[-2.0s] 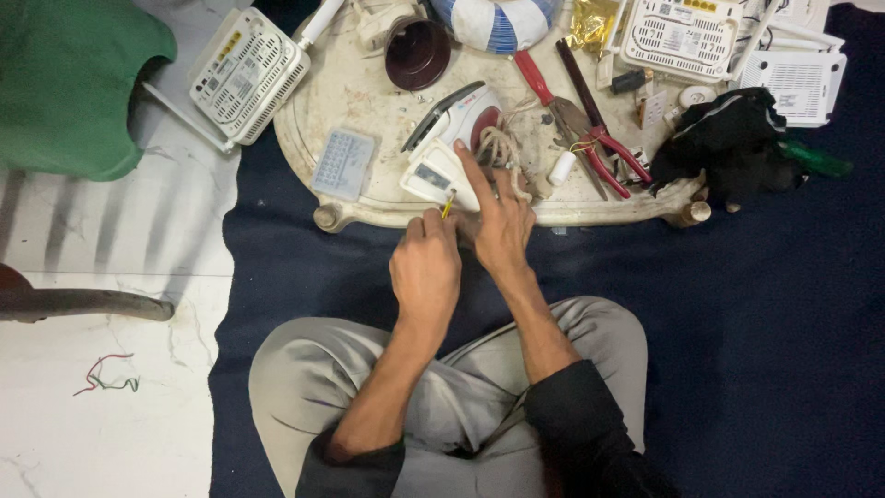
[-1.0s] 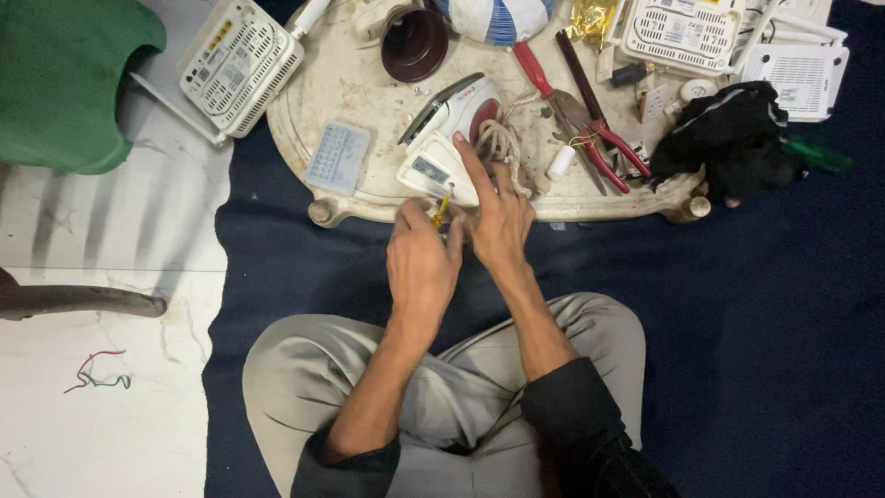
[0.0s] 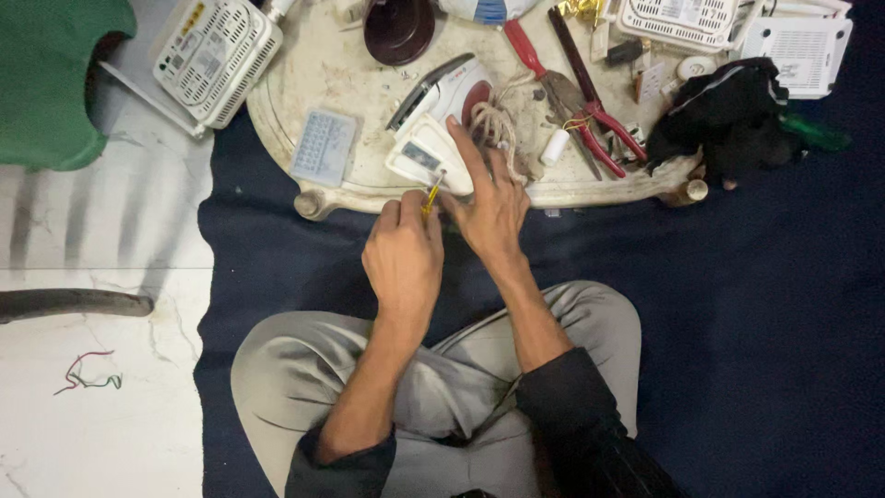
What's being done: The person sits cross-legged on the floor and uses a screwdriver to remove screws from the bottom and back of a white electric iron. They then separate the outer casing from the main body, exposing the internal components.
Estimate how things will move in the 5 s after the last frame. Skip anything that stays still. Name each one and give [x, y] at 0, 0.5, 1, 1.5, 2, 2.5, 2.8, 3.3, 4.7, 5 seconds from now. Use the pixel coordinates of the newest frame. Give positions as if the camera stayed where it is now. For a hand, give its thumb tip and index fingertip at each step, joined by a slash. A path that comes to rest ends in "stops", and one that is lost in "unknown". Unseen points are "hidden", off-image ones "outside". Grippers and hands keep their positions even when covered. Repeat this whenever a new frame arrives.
left hand: [431, 209]/[419, 204] [435, 206]/[423, 199] [433, 209]/[425, 196] [430, 210]/[427, 188] [432, 212]/[429, 189] [441, 202]/[431, 192] [439, 201]/[428, 195] [445, 200]/[434, 204] [436, 202]/[425, 199] [444, 198]/[426, 208]

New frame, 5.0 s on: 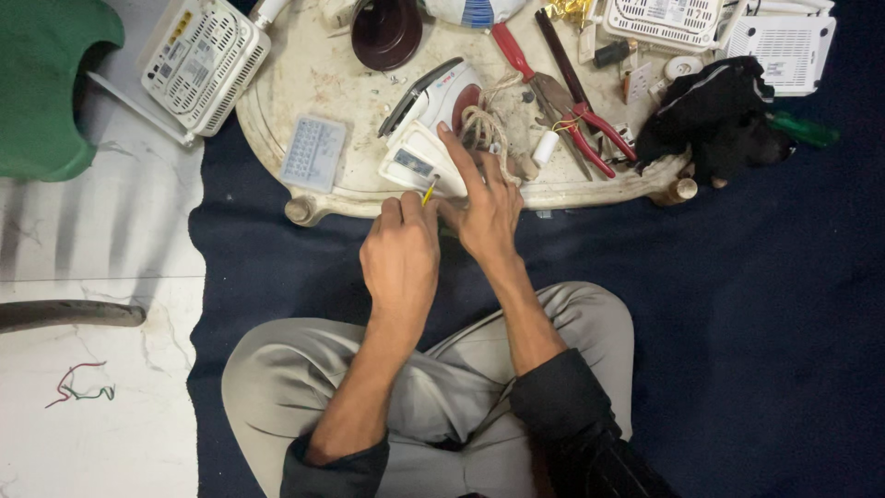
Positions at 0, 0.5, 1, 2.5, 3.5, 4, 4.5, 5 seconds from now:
white and red electric iron: [440, 107] [439, 103] [445, 95] [453, 90] [447, 93] stops
white plastic iron back cover: [422, 162] [426, 158] [440, 146] [449, 139] [441, 144] stops
yellow screwdriver: [427, 196] [429, 200] [437, 199] [453, 180] [448, 177] [441, 182] stops
left hand: [433, 202]/[415, 212] [436, 203]/[414, 211] [446, 201]/[421, 215] [453, 205]/[444, 187] [448, 202]/[445, 189] [447, 193]/[437, 202] [444, 191]/[426, 202] [446, 193]/[426, 201]
right hand: [438, 207]/[446, 132] [436, 198]/[455, 124] [447, 191]/[475, 115] [447, 185]/[516, 110] [442, 192]/[499, 115] [444, 191]/[479, 121] stops

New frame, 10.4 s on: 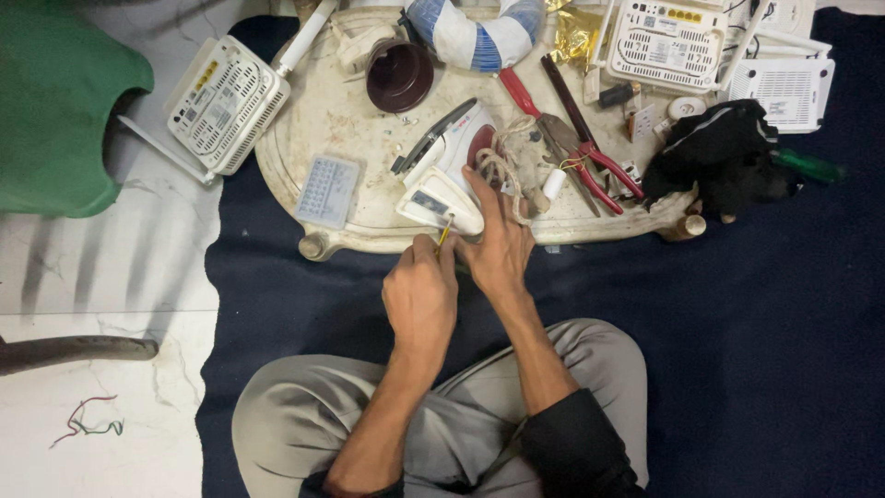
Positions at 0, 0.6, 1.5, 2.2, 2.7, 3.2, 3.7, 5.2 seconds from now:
white and red electric iron: [452, 144] [451, 145] [449, 145] [447, 148] [450, 147] [450, 149] [451, 147] [450, 173]
white plastic iron back cover: [438, 202] [438, 202] [441, 200] [442, 199] [441, 199] [440, 201] [445, 194] [426, 221]
yellow screwdriver: [444, 235] [441, 236] [444, 231] [446, 230] [445, 231] [445, 232] [444, 259] hidden
left hand: [450, 238]/[432, 256] [448, 241]/[428, 249] [446, 236]/[428, 252] [447, 235]/[435, 253] [447, 244]/[435, 242] [446, 236]/[436, 252] [443, 230]/[456, 246] [466, 222]/[394, 204]
right hand: [450, 236]/[470, 171] [449, 236]/[473, 169] [451, 237]/[476, 167] [454, 238]/[479, 167] [452, 233]/[477, 167] [452, 238]/[477, 169] [452, 229]/[483, 165] [456, 242]/[472, 202]

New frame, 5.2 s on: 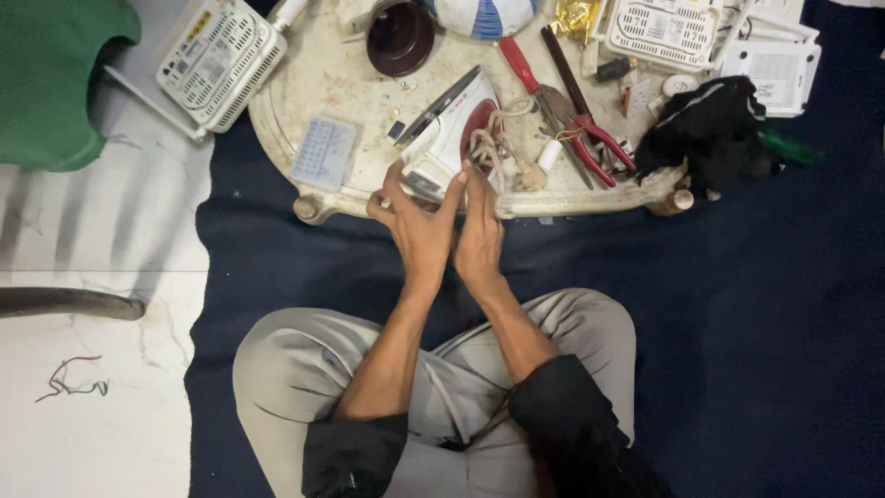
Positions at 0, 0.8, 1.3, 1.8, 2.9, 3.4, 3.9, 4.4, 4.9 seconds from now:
white and red electric iron: [455, 126] [464, 125] [475, 128] [458, 100] stops
white plastic iron back cover: [426, 181] [424, 201] [396, 200] [401, 182] [422, 176] [442, 188] [439, 190] [440, 179] [419, 156]
left hand: [466, 184]/[394, 164] [442, 194]/[388, 178] [395, 197]/[376, 174] [390, 180]/[397, 163] [397, 176]/[383, 156] [421, 190]/[406, 163] [411, 188]/[398, 172] [412, 187]/[401, 163] [388, 189]/[378, 166]
right hand: [455, 204]/[473, 162] [443, 201]/[480, 155] [444, 201]/[442, 182] [435, 196]/[440, 163] [450, 178]/[465, 134] [467, 166]/[475, 149] [465, 169]/[475, 152] [468, 171]/[480, 152] [478, 171]/[465, 156]

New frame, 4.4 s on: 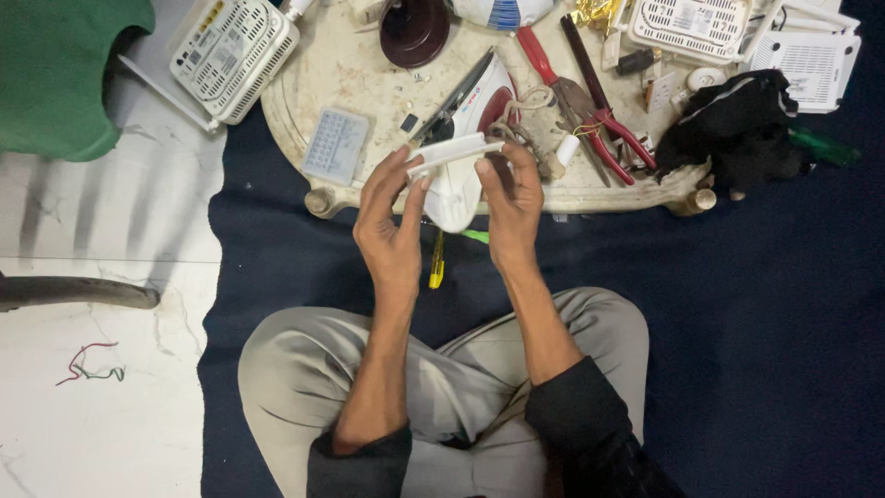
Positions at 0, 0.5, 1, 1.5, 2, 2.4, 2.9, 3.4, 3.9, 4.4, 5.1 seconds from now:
white plastic iron back cover: [454, 177] [432, 153] [432, 151] [412, 159] [414, 149] [415, 126] [416, 121] [416, 133] [450, 125] [471, 117] [478, 107]
yellow screwdriver: [437, 260] [437, 260] [437, 260] [437, 260] [437, 260] [437, 260] [437, 260] [437, 260] [437, 260] [431, 217] [459, 169]
left hand: [425, 186]/[414, 161] [401, 186]/[390, 163] [399, 184]/[387, 154] [379, 185]/[362, 160] [420, 187]/[403, 164] [434, 183]/[425, 170] [436, 183]/[423, 173] [434, 183]/[421, 172] [419, 214]/[416, 206] [434, 228]/[422, 217] [449, 208]/[451, 178]
right hand: [483, 169]/[495, 148] [493, 170]/[480, 153] [479, 177]/[480, 157] [453, 194]/[460, 157] [459, 181]/[455, 160] [451, 186]/[452, 169] [449, 185]/[448, 170] [454, 184]/[453, 167] [483, 164]/[481, 149] stops

